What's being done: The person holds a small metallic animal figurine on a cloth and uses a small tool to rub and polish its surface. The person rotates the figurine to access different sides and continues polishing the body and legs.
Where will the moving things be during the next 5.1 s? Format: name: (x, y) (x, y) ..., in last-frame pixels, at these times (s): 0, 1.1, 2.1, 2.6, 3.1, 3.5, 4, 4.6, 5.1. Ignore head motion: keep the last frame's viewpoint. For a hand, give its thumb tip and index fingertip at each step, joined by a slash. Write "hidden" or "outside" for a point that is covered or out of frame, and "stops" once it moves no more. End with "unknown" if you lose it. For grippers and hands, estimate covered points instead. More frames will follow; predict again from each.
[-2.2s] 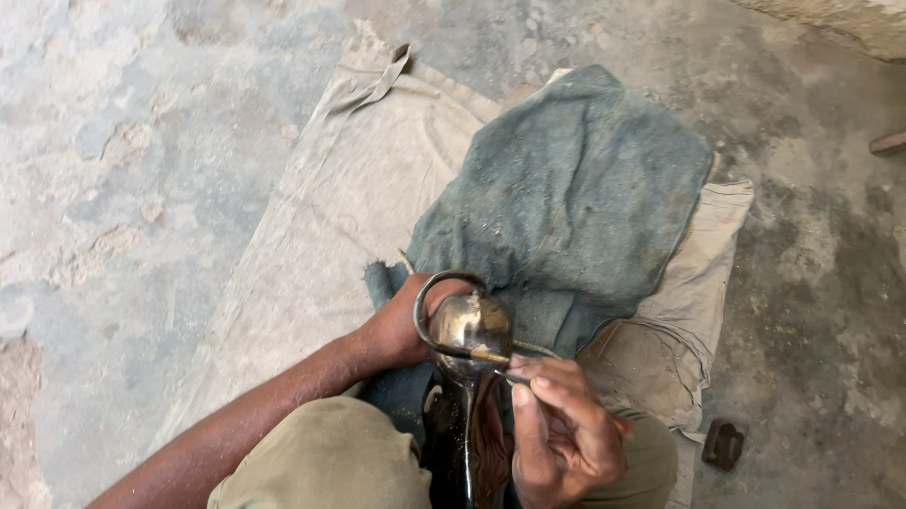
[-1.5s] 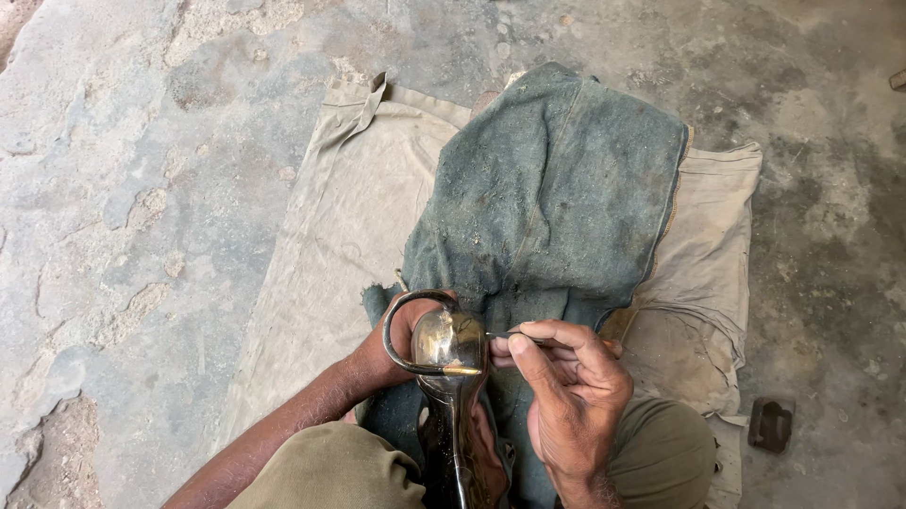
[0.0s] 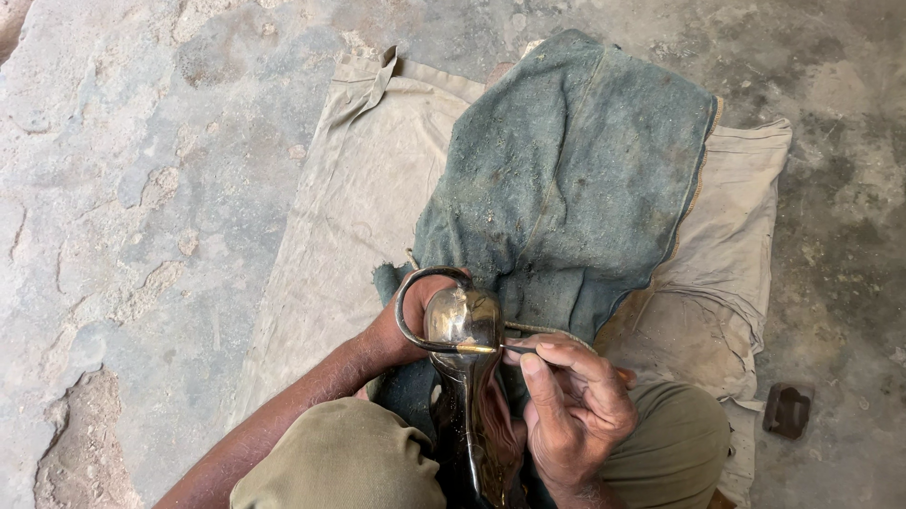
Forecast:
shiny dark metal bull figurine: (473, 399) (493, 388) (512, 371) stops
small thin metal polishing tool: (524, 349) hidden (533, 382) (523, 368) (519, 367) (517, 368) (508, 379) (524, 357) (525, 360)
left hand: (470, 334)/(468, 308) (496, 329)/(493, 286) (470, 346)/(450, 324) (465, 349)/(447, 322) (469, 350)/(449, 323) (467, 349)/(447, 320) (468, 348)/(447, 317) (467, 354)/(446, 325) (468, 352)/(447, 326)
right hand: (531, 359)/(544, 346) (629, 501)/(637, 493) (527, 386)/(539, 368) (517, 371)/(530, 346) (514, 369)/(523, 345) (518, 371)/(528, 350) (512, 379)/(521, 366) (513, 362)/(523, 339) (513, 364)/(521, 342)

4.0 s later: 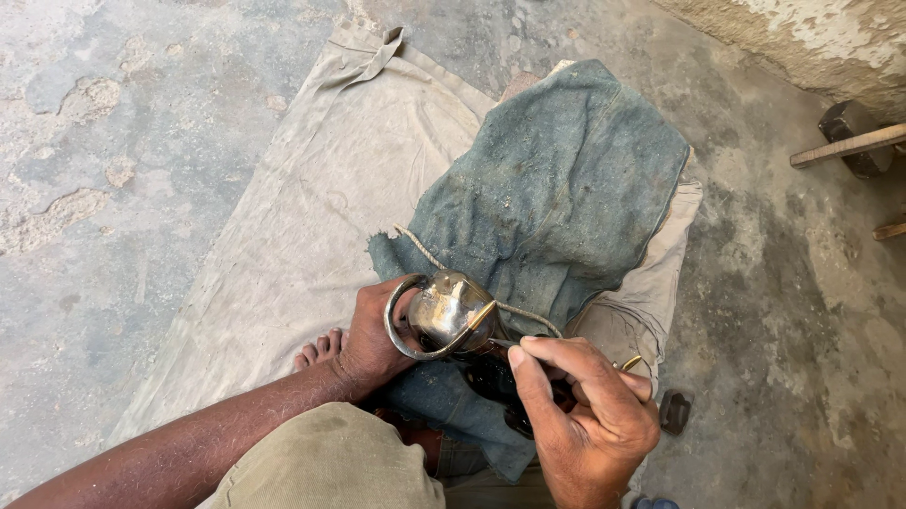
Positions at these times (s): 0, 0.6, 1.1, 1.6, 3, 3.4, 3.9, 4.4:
shiny dark metal bull figurine: (493, 356) (486, 356) (487, 356) (487, 355) (494, 350) (497, 350) (509, 352) (480, 337)
small thin metal polishing tool: (518, 348) (533, 330) (535, 332) (533, 334) (524, 347) (523, 350) hidden hidden
left hand: (444, 328)/(430, 296) (443, 334)/(428, 303) (444, 332)/(428, 305) (447, 335)/(430, 301) (450, 325)/(431, 295) (457, 327)/(437, 295) (456, 321)/(441, 292) (501, 254)/(511, 210)
right hand: (519, 349)/(534, 336) (522, 333)/(533, 314) (524, 335)/(533, 316) (525, 337)/(537, 318) (526, 354)/(540, 341) (527, 357)/(543, 344) (676, 412)/(704, 368) (572, 446)/(575, 425)

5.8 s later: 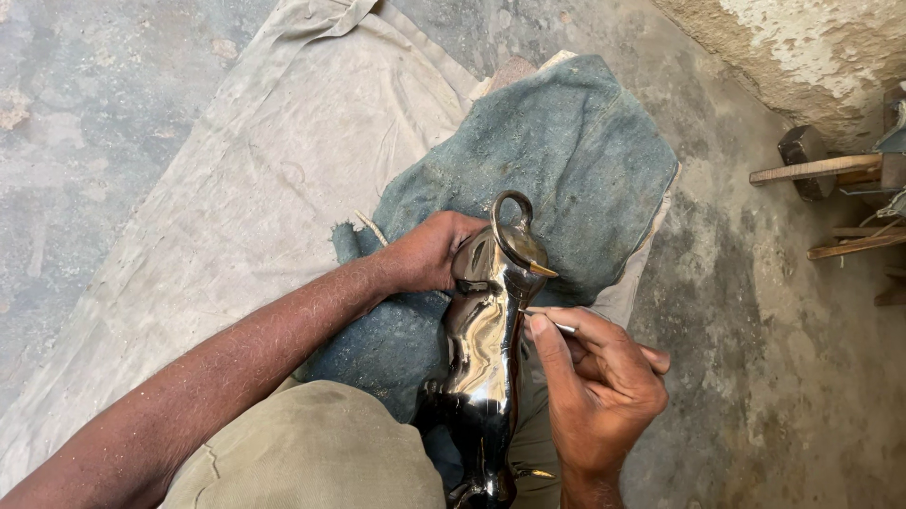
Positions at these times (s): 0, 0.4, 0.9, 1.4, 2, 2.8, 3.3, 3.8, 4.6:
shiny dark metal bull figurine: (483, 353) (486, 356) (505, 351) (507, 352) (503, 350) (443, 355) (448, 355) (455, 358) (481, 328)
small thin metal polishing tool: (552, 324) (550, 342) (577, 314) (568, 300) (555, 350) (506, 316) (505, 335) (530, 389) hidden
left hand: (495, 290)/(512, 251) (487, 291)/(505, 253) (485, 284)/(514, 240) (486, 284)/(516, 240) (488, 282)/(516, 243) (496, 285)/(506, 261) (499, 280)/(513, 256) (492, 289)/(508, 255) (433, 243)/(437, 227)
right hand: (541, 324)/(556, 308) (545, 344)/(555, 329) (572, 320)/(593, 301) (564, 304)/(578, 288) (560, 353)/(570, 340) (509, 327)/(531, 317) (512, 339)/(528, 332) (540, 397)/(554, 387) (569, 359)/(570, 356)

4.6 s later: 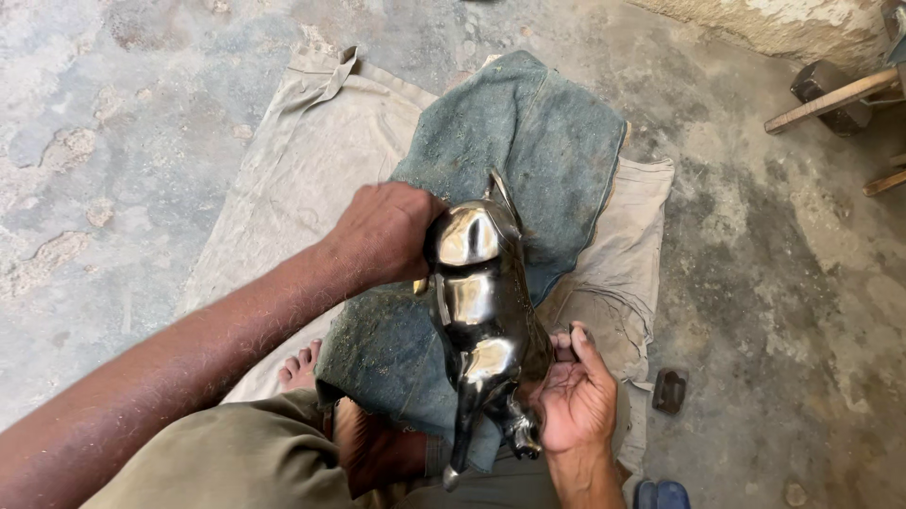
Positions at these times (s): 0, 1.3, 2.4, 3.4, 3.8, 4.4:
shiny dark metal bull figurine: (484, 314) (446, 306) (438, 330) (423, 338) (460, 343) (456, 412)
small thin metal polishing tool: hidden hidden hidden hidden (571, 377) (522, 396)
left hand: (425, 246)/(426, 231) (406, 258)/(412, 221) (397, 328)/(392, 264) (465, 209)/(433, 221) (394, 191)/(408, 195) (421, 313)/(428, 288)
right hand: (581, 332)/(581, 328) (571, 303)/(571, 295) (503, 172)/(500, 163) (433, 407)/(457, 391) (556, 367)/(573, 346) (536, 405)/(554, 386)

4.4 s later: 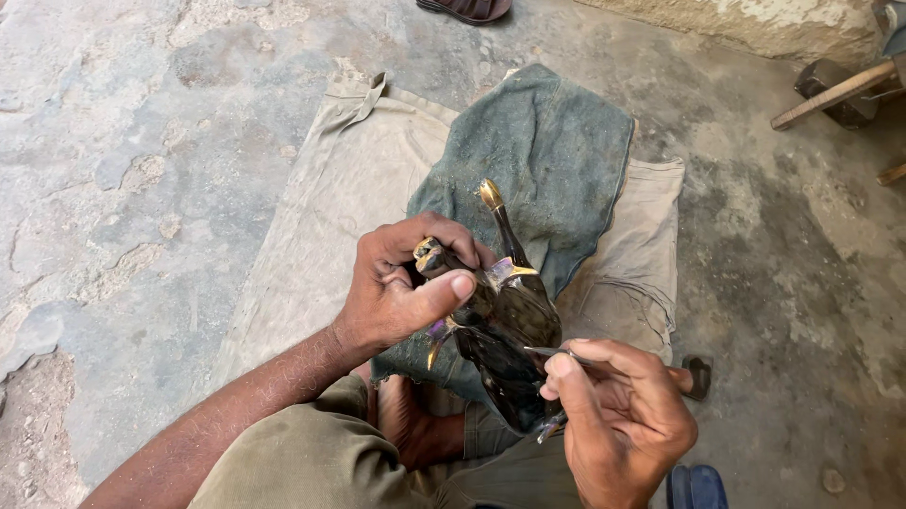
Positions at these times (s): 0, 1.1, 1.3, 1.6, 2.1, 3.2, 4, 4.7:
shiny dark metal bull figurine: (507, 339) (493, 338) (481, 346) stops
small thin metal polishing tool: (555, 353) (549, 340) (537, 329) (521, 320) (522, 314) (511, 344) (504, 348) (517, 318)
left hand: (467, 278)/(471, 260) (464, 266)/(469, 257) (454, 266)/(454, 260) (447, 274)/(441, 264) (445, 272)/(440, 268) (451, 269)/(440, 269) (448, 271)/(440, 266) (439, 268)/(432, 264)
right hand: (568, 360)/(583, 342) (562, 346)/(572, 325) (547, 332)/(555, 313) (524, 327)/(530, 306) (521, 318)/(526, 297) (521, 347)/(531, 332) (513, 353)/(527, 338) (518, 323)/(527, 303)

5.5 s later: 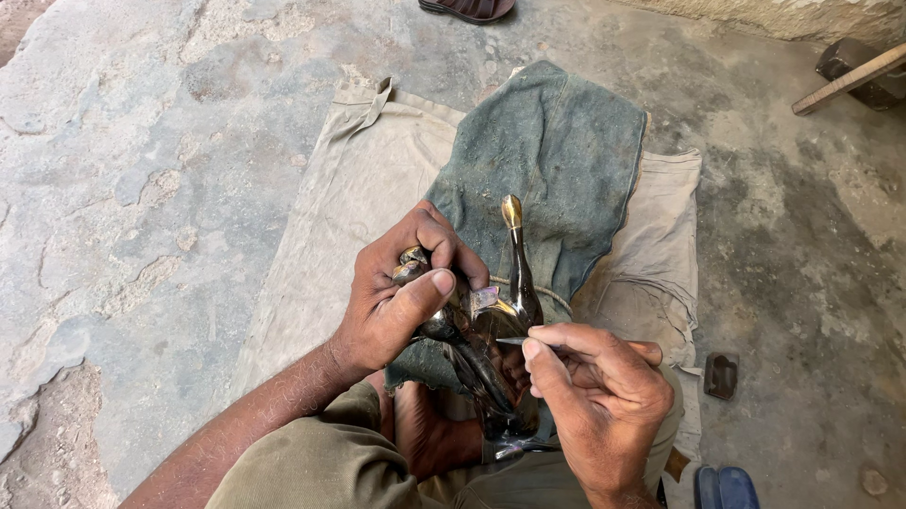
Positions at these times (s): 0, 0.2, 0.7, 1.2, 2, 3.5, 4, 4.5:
shiny dark metal bull figurine: (488, 353) (488, 353) (484, 319) (478, 265) (497, 280) (506, 289) stops
small thin metal polishing tool: (524, 341) (522, 347) (594, 330) (579, 281) (572, 260) (571, 280) (568, 293) (576, 274)
left hand: (447, 275)/(441, 273) (444, 276)/(441, 273) (449, 228)/(454, 220) (545, 143)/(531, 166) (580, 173)/(565, 190) (595, 175)/(582, 176) stops
right hand: (533, 343)/(541, 331) (534, 351)/(539, 337) (587, 333)/(593, 314) (589, 293)/(603, 271) (575, 266)/(598, 247) (575, 290)/(594, 272) (566, 306)/(584, 289) (581, 284)/(598, 260)

